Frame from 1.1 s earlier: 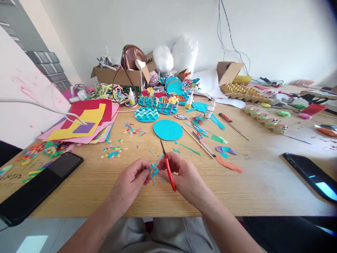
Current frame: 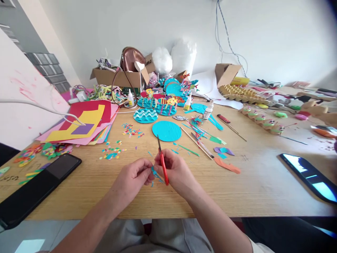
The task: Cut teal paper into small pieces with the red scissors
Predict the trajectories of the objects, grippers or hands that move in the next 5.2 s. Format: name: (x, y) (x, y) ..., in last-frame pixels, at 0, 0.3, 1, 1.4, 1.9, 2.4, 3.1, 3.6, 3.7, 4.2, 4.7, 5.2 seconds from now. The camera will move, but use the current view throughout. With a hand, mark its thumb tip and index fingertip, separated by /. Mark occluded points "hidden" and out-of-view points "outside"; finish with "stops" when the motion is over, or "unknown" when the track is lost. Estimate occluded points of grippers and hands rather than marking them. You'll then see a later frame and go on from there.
red scissors: (163, 162) (167, 157) (169, 160) (166, 161) (166, 183) (165, 184) (164, 183) (171, 178) (172, 176) (176, 181) (179, 178) (176, 177)
small teal paper piece: (153, 168) (154, 165) (151, 166) (154, 165) (149, 162) (150, 163) (148, 163) (142, 158) (139, 156) (130, 127) hidden hidden
left hand: (153, 169)/(155, 173) (156, 166)/(156, 169) (150, 161)/(151, 169) (154, 165)/(153, 174) (149, 163)/(149, 169) (151, 165)/(151, 172) (149, 165)/(149, 173) (142, 161)/(143, 161) (140, 158)/(140, 158) (132, 128)/(132, 129) (132, 128)/(133, 129) (169, 164)/(167, 171)
right hand: (154, 168)/(158, 163) (155, 163)/(160, 158) (156, 165)/(162, 161) (153, 164)/(159, 162) (159, 184)/(169, 191) (160, 182)/(170, 191) (161, 181)/(171, 190) (171, 174)/(173, 181) (174, 174)/(177, 182) (179, 178)/(181, 186) (183, 175)/(183, 180) (179, 176)/(179, 179)

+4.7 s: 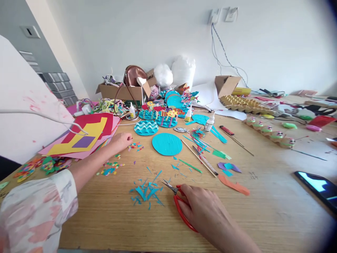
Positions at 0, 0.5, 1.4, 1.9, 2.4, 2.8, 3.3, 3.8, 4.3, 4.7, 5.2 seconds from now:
red scissors: (179, 199) (175, 199) (200, 209) (171, 204) (162, 211) (163, 211) (163, 210) (168, 213) (182, 213) (176, 189) (171, 183)
teal paper strip: hidden hidden (142, 192) (147, 175) (148, 177) (149, 178) (152, 178) (156, 181) (160, 188) (162, 190) (158, 188)
left hand: (131, 141)/(132, 142) (167, 183)/(165, 191) (136, 188)/(139, 192) (146, 179)/(144, 180) (147, 183)/(146, 185) (149, 186)/(146, 187) (151, 186)/(149, 187) (155, 189)/(153, 190) (161, 187)/(159, 189) (162, 191)/(160, 193) (158, 191)/(158, 196)
right hand: (183, 196)/(184, 202) (178, 197)/(178, 200) (201, 209)/(205, 217) (164, 208)/(171, 214) (156, 208)/(165, 222) (156, 208)/(167, 222) (157, 207)/(168, 223) (161, 208)/(172, 226) (172, 208)/(178, 224) (160, 194)/(168, 190) (156, 188)/(164, 183)

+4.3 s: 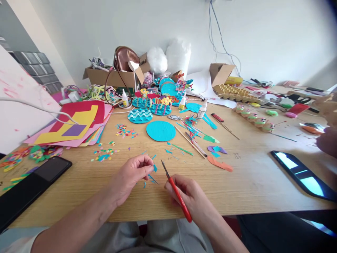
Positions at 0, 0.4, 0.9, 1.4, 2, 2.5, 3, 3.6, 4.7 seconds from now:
red scissors: (174, 188) (169, 168) (165, 163) (161, 195) (157, 189) (158, 188) (155, 190) (156, 166) (159, 173)
teal paper strip: (155, 168) (156, 170) (153, 168) (139, 155) (146, 160) (148, 162) (142, 165) (141, 171) (144, 169)
left hand: (156, 167)/(154, 169) (156, 170)/(154, 172) (153, 170)/(153, 175) (138, 156)/(138, 161) (146, 161)/(145, 168) (148, 164)/(147, 172) (143, 166)/(142, 174) (140, 172)/(141, 177) (143, 168)/(142, 177)
right hand: (166, 184)/(171, 197) (154, 172)/(161, 169) (150, 168)/(158, 163) (154, 194)/(164, 206) (150, 184)/(155, 198) (151, 183)/(161, 199) (149, 187)/(157, 203) (144, 174)/(148, 170) (154, 171)/(153, 171)

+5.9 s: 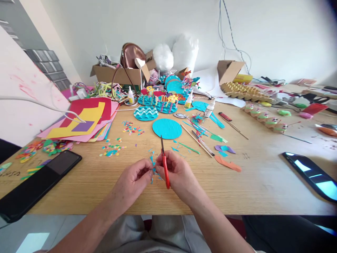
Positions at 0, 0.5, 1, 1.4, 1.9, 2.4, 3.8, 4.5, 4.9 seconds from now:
red scissors: (164, 162) (162, 161) (163, 161) (170, 177) (167, 187) (167, 186) (165, 186) (166, 188) (165, 182)
teal paper strip: (154, 167) (149, 166) (151, 167) (146, 166) stops
left hand: (153, 171)/(152, 178) (149, 171)/(147, 177) (152, 169)/(152, 177) (146, 167)/(147, 174) (147, 168)/(149, 173) (148, 170)/(150, 174) (146, 170)/(148, 176) (147, 172)/(150, 177) (145, 169)/(148, 174)
right hand: (157, 168)/(159, 166) (154, 168)/(156, 165) (154, 167)/(156, 163) (161, 175)/(171, 183) (162, 186)/(172, 192) (164, 186)/(174, 193) (162, 185)/(171, 192) (161, 187)/(170, 194) (159, 183)/(171, 191)

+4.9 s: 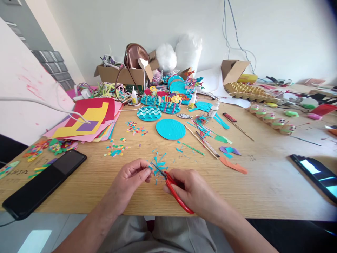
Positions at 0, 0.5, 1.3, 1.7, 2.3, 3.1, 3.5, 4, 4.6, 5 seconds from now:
red scissors: (170, 183) (166, 164) (164, 161) (179, 160) (195, 169) (195, 170) (196, 169) (196, 169) (185, 159) (179, 156)
teal paper strip: (151, 168) (155, 168) (156, 164) (141, 149) (134, 124) hidden hidden hidden hidden hidden
left hand: (150, 170)/(153, 175) (156, 170)/(154, 178) (155, 170)/(157, 175) (141, 148)/(140, 151) (136, 126)/(135, 123) (144, 132)/(146, 134) (159, 164)/(161, 165) (158, 162)/(159, 165) (166, 163)/(164, 164) (164, 161)/(162, 164)
right hand: (164, 185)/(176, 193) (158, 172)/(161, 167) (161, 169)/(161, 167) (169, 166)/(172, 163) (185, 172)/(188, 172) (185, 173)/(186, 172) (185, 174)/(187, 172) (186, 174)/(187, 172) (172, 166)/(177, 161) (166, 163)/(172, 157)

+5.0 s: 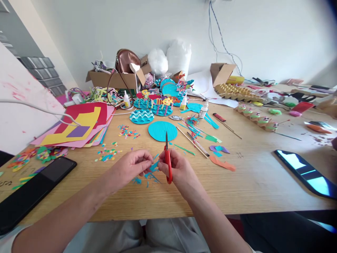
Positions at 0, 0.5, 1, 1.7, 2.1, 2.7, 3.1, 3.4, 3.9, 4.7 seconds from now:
red scissors: (167, 157) (170, 163) (171, 194) (171, 192) (170, 191) (173, 193) (176, 194) (181, 191) (188, 185) (193, 180)
teal paper strip: (154, 166) (152, 163) (157, 160) (159, 161) (161, 161) (164, 163) (164, 169) (162, 168) (144, 158) hidden
left hand: (153, 163)/(152, 166) (151, 168)/(149, 174) (156, 164)/(156, 170) (159, 165)/(159, 171) (161, 165)/(160, 171) (164, 167)/(164, 174) (164, 167)/(164, 173) (163, 169)/(163, 172) (145, 159)/(143, 160) (124, 122)/(125, 122)
right hand: (154, 165)/(161, 159) (162, 163)/(164, 168) (164, 187)/(172, 202) (162, 185)/(168, 201) (163, 184)/(170, 200) (167, 186)/(176, 201) (170, 188)/(177, 204) (173, 184)/(182, 201) (179, 179)/(184, 195) (181, 176)/(187, 189)

